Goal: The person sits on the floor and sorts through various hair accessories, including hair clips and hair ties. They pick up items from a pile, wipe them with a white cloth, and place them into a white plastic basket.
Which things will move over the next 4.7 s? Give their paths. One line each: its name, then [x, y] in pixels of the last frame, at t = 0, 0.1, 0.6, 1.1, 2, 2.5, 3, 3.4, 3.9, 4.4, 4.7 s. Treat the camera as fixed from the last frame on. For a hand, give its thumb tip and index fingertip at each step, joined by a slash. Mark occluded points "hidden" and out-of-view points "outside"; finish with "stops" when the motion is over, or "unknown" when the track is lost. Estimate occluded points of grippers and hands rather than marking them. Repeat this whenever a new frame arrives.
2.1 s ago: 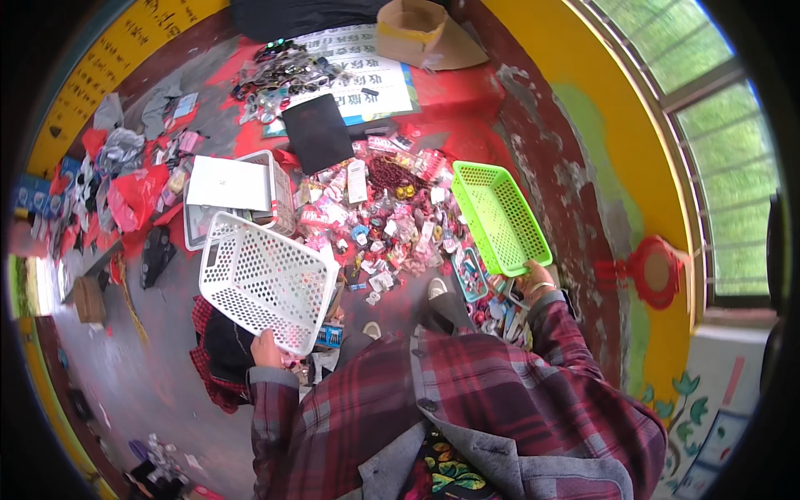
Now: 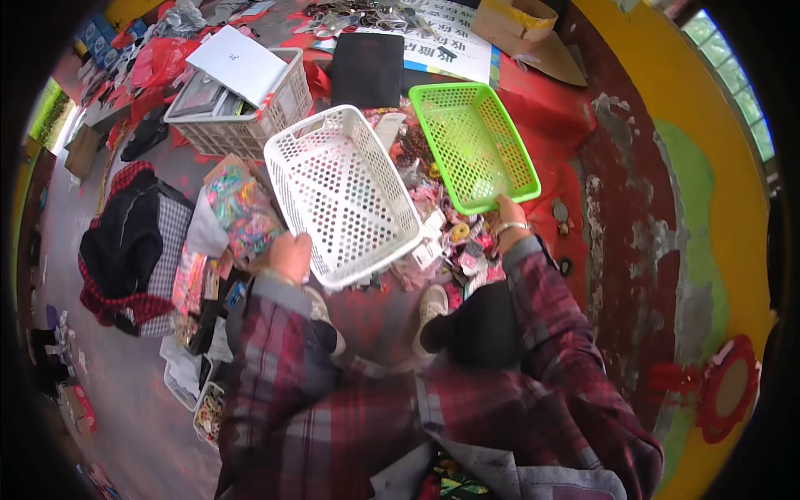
white perforated plastic basket: [342, 195] [340, 221] [280, 207] [331, 214] [378, 222] [373, 226] [383, 226] [386, 229] [404, 294] [386, 356] [384, 345]
green plastic basket: [472, 145] [474, 169] [482, 181] [610, 251] [552, 269] [544, 262] [554, 257] stops
small clear packet of pink hair clips: hidden hidden hidden hidden hidden hidden hidden hidden [280, 309] [270, 291] [264, 298]
left hand: [300, 248]/[302, 253] [303, 257]/[299, 259] [252, 239]/[265, 247] [282, 237]/[296, 239] [329, 251]/[339, 255] [328, 253]/[336, 256] [331, 259]/[337, 260] [341, 264]/[342, 269] [262, 275]/[276, 279] [238, 270]/[261, 265] [243, 269]/[259, 281]
right hand: [497, 197]/[494, 196] [500, 210]/[497, 208] [512, 217]/[508, 216] [615, 295]/[612, 292] [544, 301]/[547, 301] [539, 299]/[539, 300] [532, 238]/[530, 233] [437, 243]/[445, 232] [446, 272]/[445, 267] [416, 330]/[412, 325] [414, 332]/[410, 326]

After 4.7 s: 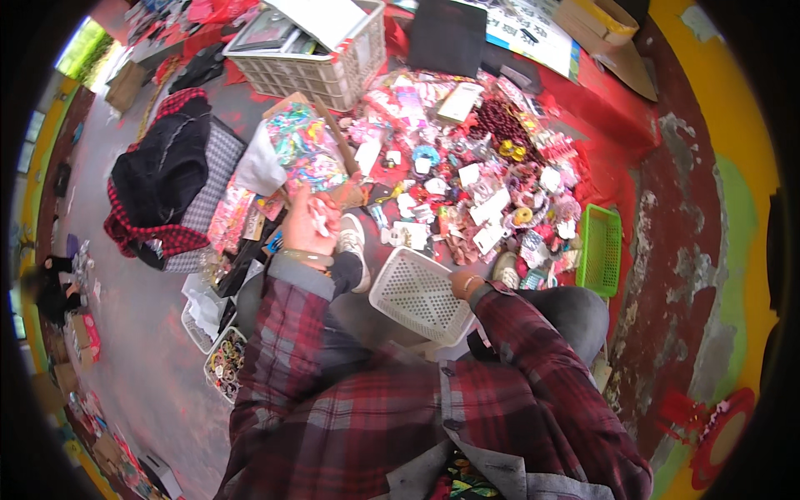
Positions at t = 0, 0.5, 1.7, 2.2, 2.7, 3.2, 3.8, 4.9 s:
white wiping cloth: [259, 164] [250, 157] [265, 150] [360, 190] [490, 238] [469, 240] [482, 215] [426, 220]
small clear packet of pink hair clips: [322, 216] hidden hidden hidden [447, 265] [453, 238] [458, 210] hidden
left hand: [306, 181]/[321, 196] [283, 164]/[273, 172] [284, 170]/[277, 176] [335, 156]/[345, 160] [468, 219]/[475, 257] [441, 203]/[448, 190] [443, 202]/[445, 189] [399, 198]/[424, 194]
right hand: [456, 289]/[452, 283] [438, 254]/[430, 241] [440, 284]/[432, 273] [462, 214]/[450, 210] [472, 223]/[448, 218] [434, 216]/[420, 206] [478, 182]/[465, 187] [421, 227]/[412, 198]

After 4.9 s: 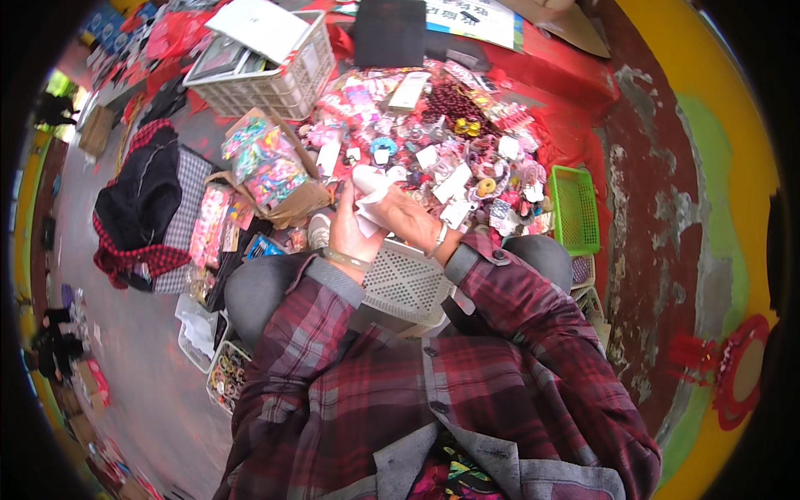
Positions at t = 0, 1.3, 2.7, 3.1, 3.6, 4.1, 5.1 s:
white wiping cloth: [372, 195] [289, 277] [574, 241] [565, 232] [553, 221] [439, 257] [437, 280]
long pack of colorful hair clips: [209, 225] [209, 225] [209, 225] [209, 225] [209, 225] [209, 225] [219, 208]
left hand: [348, 181]/[372, 174] [263, 285]/[278, 259] [188, 270]/[197, 264] [286, 220]/[294, 219] [316, 203]/[315, 202] [209, 224]/[199, 221] [224, 223]/[207, 216]
right hand: [371, 204]/[361, 179] [310, 301]/[286, 262] [581, 229]/[576, 218] [545, 267]/[545, 268] [560, 198]/[554, 199] [433, 244]/[418, 237] [439, 268]/[427, 261]

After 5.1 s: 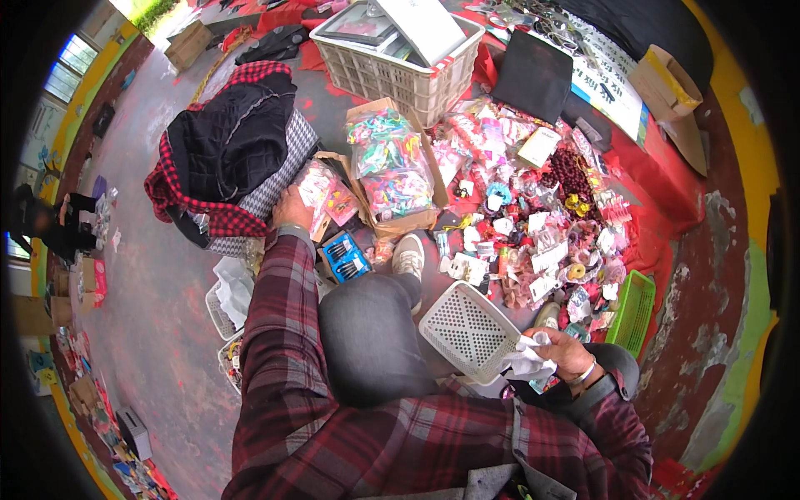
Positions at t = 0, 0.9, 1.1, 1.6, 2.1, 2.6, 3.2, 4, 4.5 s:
white wiping cloth: [528, 360] [589, 263] [516, 311] [528, 251] [523, 233] [474, 325] [479, 334] [504, 236] [483, 344]
long pack of colorful hair clips: [312, 190] [442, 267] [483, 252] [509, 337] [501, 335] [475, 259] [480, 260] [502, 328] [473, 274]
left hand: [311, 207]/[294, 191] [432, 234]/[451, 210] [476, 246]/[503, 250] [509, 269]/[531, 261] [499, 266]/[526, 262] [449, 230]/[500, 231] [448, 231]/[499, 225] [494, 264]/[522, 258] [440, 220]/[489, 220]
right hand: [534, 350]/[524, 339] [626, 268]/[608, 240] [512, 355]/[511, 322] [514, 290]/[524, 249] [507, 279]/[517, 235] [476, 360]/[473, 325] [484, 373]/[473, 337] [500, 282]/[509, 241] [495, 371]/[478, 351]

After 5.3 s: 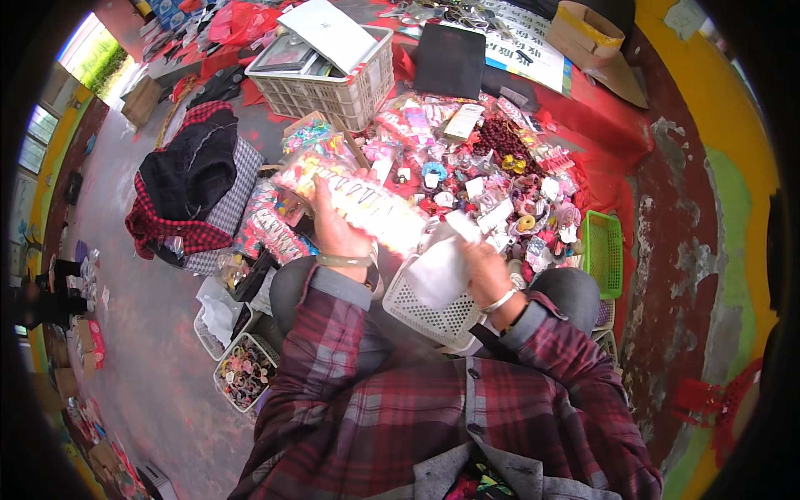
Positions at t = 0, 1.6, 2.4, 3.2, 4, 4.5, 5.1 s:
white wiping cloth: [438, 269] [397, 241] [410, 177] [476, 164] [408, 179] [416, 271] [426, 181]
long pack of colorful hair clips: [352, 203] [399, 179] [415, 259] [409, 226] [415, 229] [391, 216] [426, 235]
left hand: [310, 180]/[352, 167] [379, 248]/[381, 205] [384, 200]/[417, 194] [402, 210]/[420, 197] [393, 198]/[402, 196] [363, 187]/[376, 188] [410, 204]/[420, 196]
right hand: [460, 237]/[450, 236] [407, 286]/[381, 232] [406, 225]/[412, 173] [503, 143]/[486, 138] [416, 186]/[407, 195] [424, 263]/[414, 261] [430, 192]/[423, 201]

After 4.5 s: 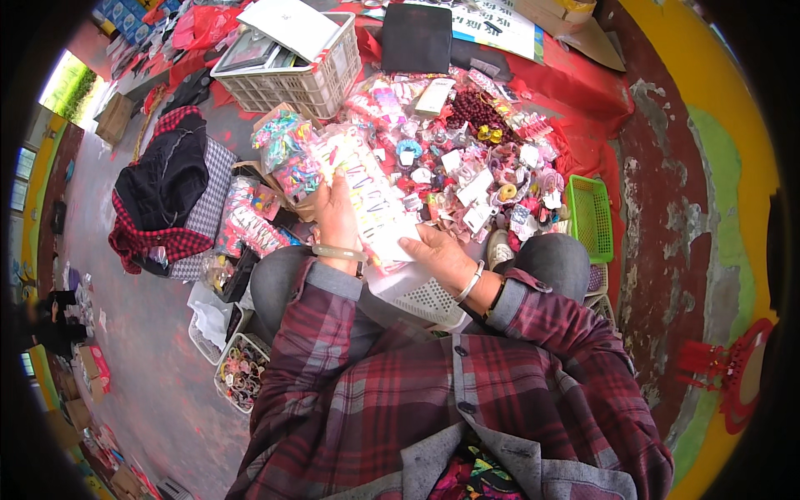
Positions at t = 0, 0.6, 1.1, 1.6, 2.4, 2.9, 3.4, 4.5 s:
white wiping cloth: [395, 250] [397, 158] [383, 202] [392, 246] [448, 162] [396, 194] [388, 175] [412, 161]
long pack of colorful hair clips: [364, 196] [402, 212] [368, 196] [342, 185] [420, 236] [420, 263] [420, 247] [415, 215]
left hand: [333, 170]/[346, 170] [381, 181]/[392, 173] [344, 174]/[353, 172] [312, 178]/[323, 167] [434, 234]/[439, 213] [404, 193]/[418, 174] [419, 222]/[427, 195] [402, 194]/[407, 171]
right hand: [401, 241]/[393, 239] [401, 168]/[397, 178] [385, 205]/[390, 209] [404, 212]/[400, 201] [457, 152]/[449, 157] [399, 218]/[398, 176] [397, 180]/[393, 154] [416, 165]/[419, 172]

